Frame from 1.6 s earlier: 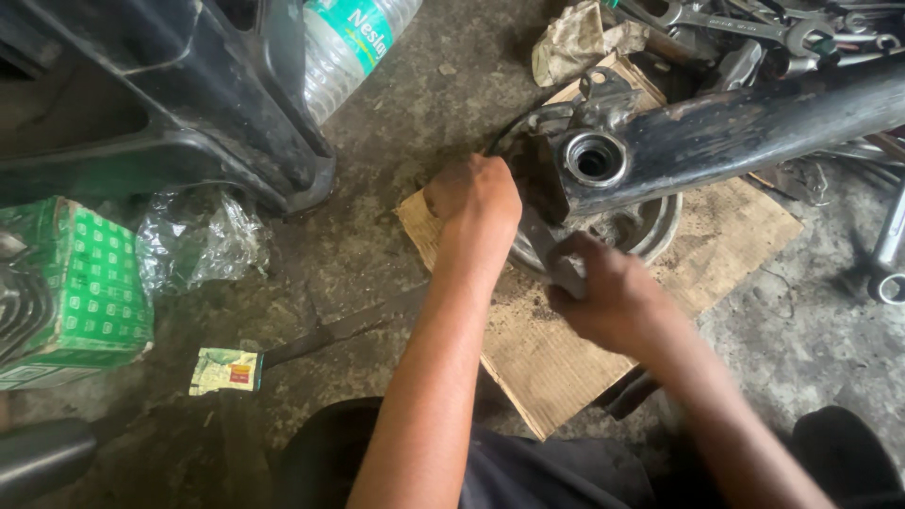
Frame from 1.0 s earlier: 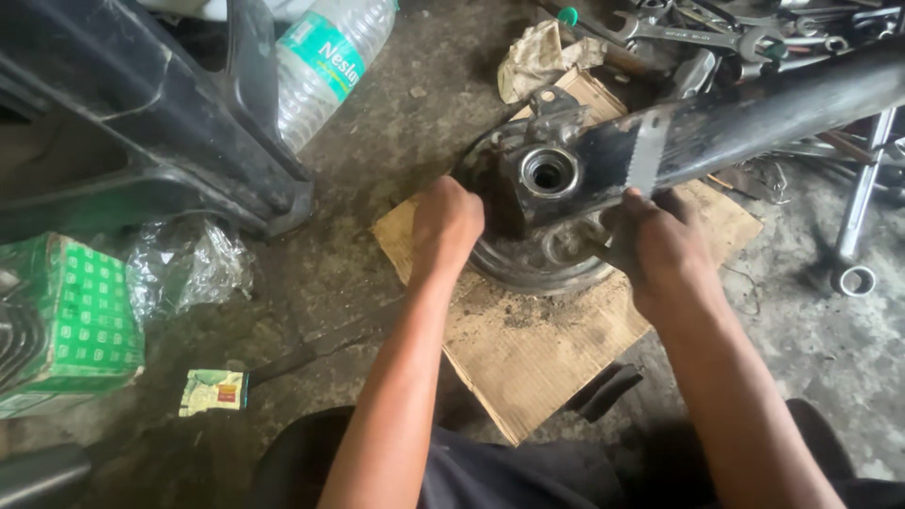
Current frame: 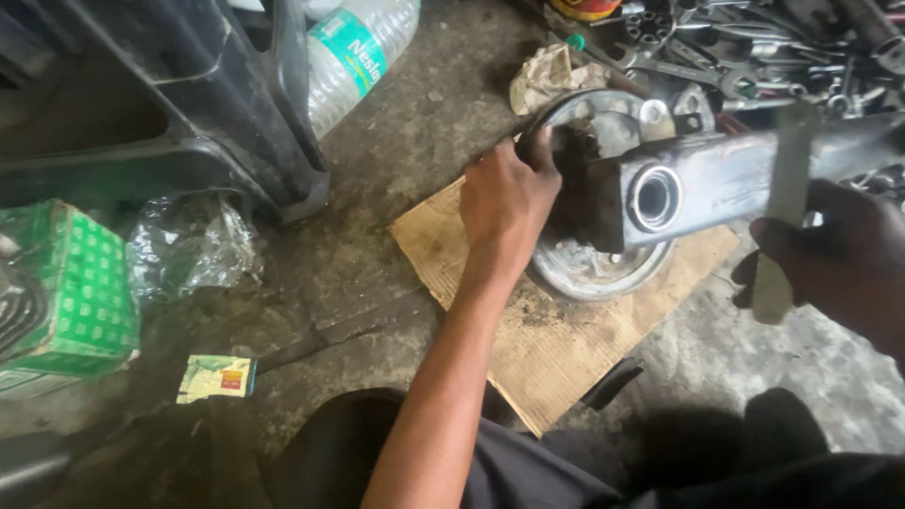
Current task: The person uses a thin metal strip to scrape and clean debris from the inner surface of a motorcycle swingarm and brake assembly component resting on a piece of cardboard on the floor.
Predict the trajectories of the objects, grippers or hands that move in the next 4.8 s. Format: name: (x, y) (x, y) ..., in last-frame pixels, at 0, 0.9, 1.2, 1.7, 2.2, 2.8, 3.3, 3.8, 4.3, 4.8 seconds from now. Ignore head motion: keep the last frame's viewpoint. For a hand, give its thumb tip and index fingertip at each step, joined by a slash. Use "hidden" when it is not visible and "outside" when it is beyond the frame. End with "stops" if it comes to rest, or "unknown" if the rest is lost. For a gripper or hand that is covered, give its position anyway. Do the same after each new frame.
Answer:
black swingarm with round brake plate: (686, 187) (684, 198) (675, 198) (664, 196) (638, 84) (634, 141) (680, 193) (766, 216) (738, 207) (730, 204)
thin metal strip: (785, 212) (761, 246) (799, 230) (635, 306) (454, 186) (486, 190) (571, 223) (647, 267) (624, 241) (620, 239)
left hand: (547, 131)/(522, 156) (578, 136)/(539, 147) (576, 126)/(543, 181) (647, 275)/(599, 286) (449, 192)/(431, 193) (467, 197)/(465, 193) (557, 230)/(549, 229) (624, 283)/(609, 295) (622, 311)/(611, 316) (613, 298)/(603, 318)
right hand: (759, 229)/(757, 221) (759, 249)/(746, 241) (781, 232)/(791, 229) (611, 293)/(622, 287) (661, 28)/outside (612, 65)/(615, 66) (731, 116)/(717, 134) (851, 209)/(831, 217) (820, 167)/(798, 174) (820, 168)/(807, 181)

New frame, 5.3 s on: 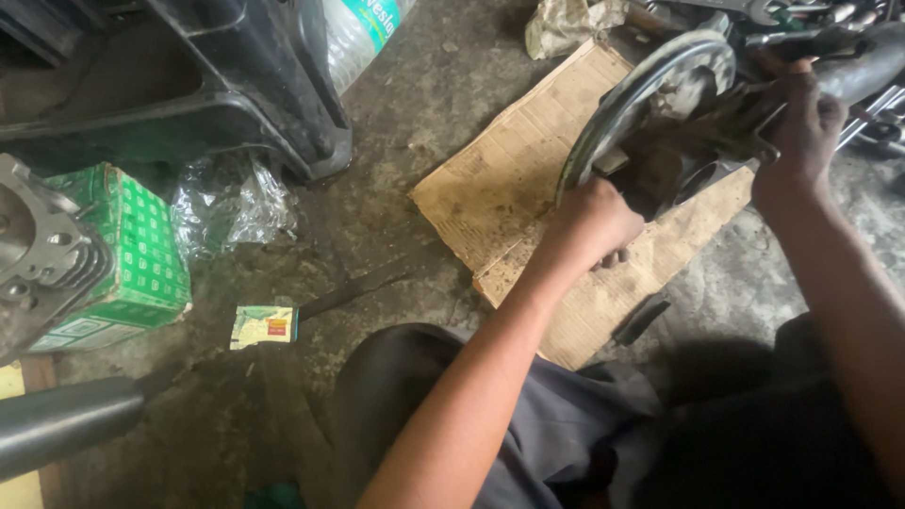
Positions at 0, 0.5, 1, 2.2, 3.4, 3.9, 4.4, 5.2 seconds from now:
black swingarm with round brake plate: (714, 130) (705, 123) (707, 125) (687, 99) (687, 103) (699, 94) stops
thin metal strip: (608, 165) (594, 151) (595, 150) hidden hidden hidden (629, 117) (620, 113)
left hand: (624, 219)/(624, 231) (604, 204)/(601, 217) (607, 206)/(600, 220) (586, 141)/(577, 140) (609, 99)/(601, 106) (644, 108)/(633, 110) (637, 129)/(607, 121) (638, 111)/(598, 137)
right hand: (805, 73)/(784, 77) (781, 67)/(746, 61) (781, 65)/(747, 54) (718, 40)/(697, 41) (755, 70)/(758, 59) (761, 57)/(761, 54) (763, 57)/(763, 54) (760, 53)/(756, 55)

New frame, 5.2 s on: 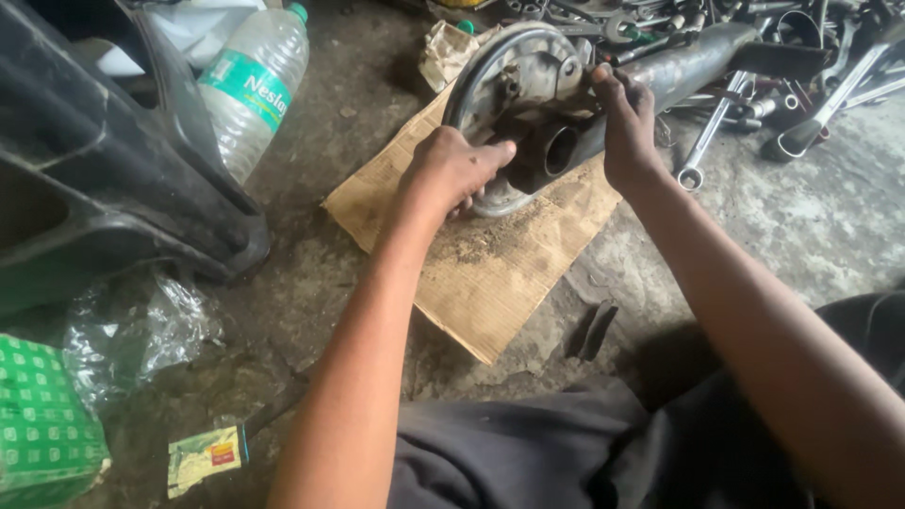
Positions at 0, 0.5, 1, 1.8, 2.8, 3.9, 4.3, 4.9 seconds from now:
black swingarm with round brake plate: (577, 116) (577, 114) (573, 121) (563, 124) (554, 134) (554, 132) (554, 136) (558, 130)
thin metal strip: (497, 153) (491, 150) (498, 161) (500, 158) (493, 169) (462, 237) (445, 275) (445, 275)
left hand: (510, 149)/(482, 180) (495, 152)/(484, 181) (493, 156)/(494, 191) (496, 154)/(497, 195) (491, 164)/(494, 206) (536, 264)/(490, 199) (507, 267)/(468, 208) (490, 256)/(467, 231)
right hand: (605, 73)/(607, 73) (602, 74)/(585, 77) (591, 82)/(574, 86) (585, 89)/(594, 91) (574, 102)/(582, 98) (569, 111)/(555, 113) (576, 107)/(587, 102) (591, 95)/(590, 96)

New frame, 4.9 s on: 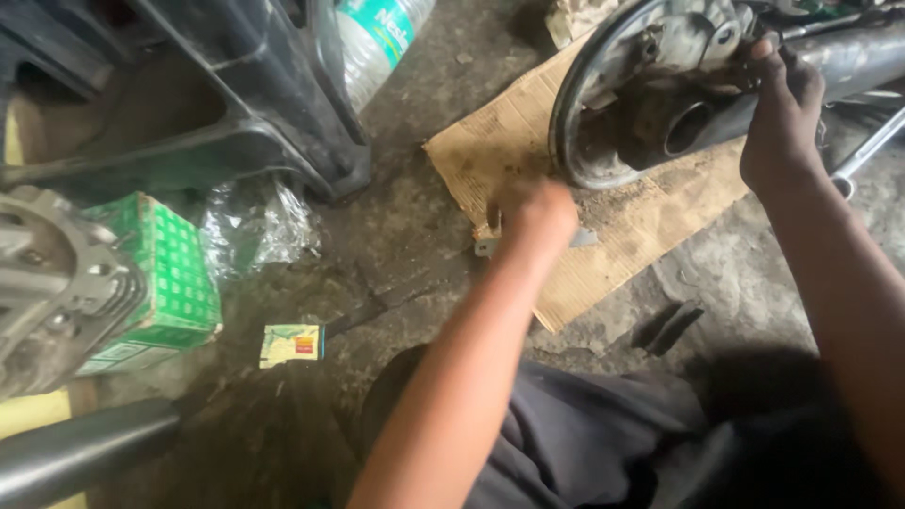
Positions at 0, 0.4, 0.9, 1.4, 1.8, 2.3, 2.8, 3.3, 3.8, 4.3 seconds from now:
black swingarm with round brake plate: (707, 93) (699, 93) (708, 97) (718, 83) (714, 78) (725, 83) (730, 78) (724, 87) (734, 80) (729, 75)
thin metal strip: (577, 238) hidden hidden hidden (639, 134) hidden hidden hidden hidden hidden
left hand: (602, 224)/(581, 192) (590, 235)/(577, 218) (597, 122)/(594, 124) (611, 130)/(608, 145) (620, 137)/(616, 144) (619, 124)/(608, 147) (613, 121)/(607, 152) (633, 119)/(626, 136) (634, 119)/(626, 144) (622, 125)/(614, 152)
right hand: (768, 54)/(762, 57) (746, 53)/(727, 58) (755, 53)/(761, 49) (771, 47)/(765, 39) (759, 35)/(778, 34) (782, 44)/(784, 38) (788, 39)/(790, 36) (778, 53)/(767, 47) (788, 42)/(774, 44) (791, 41)/(799, 36)

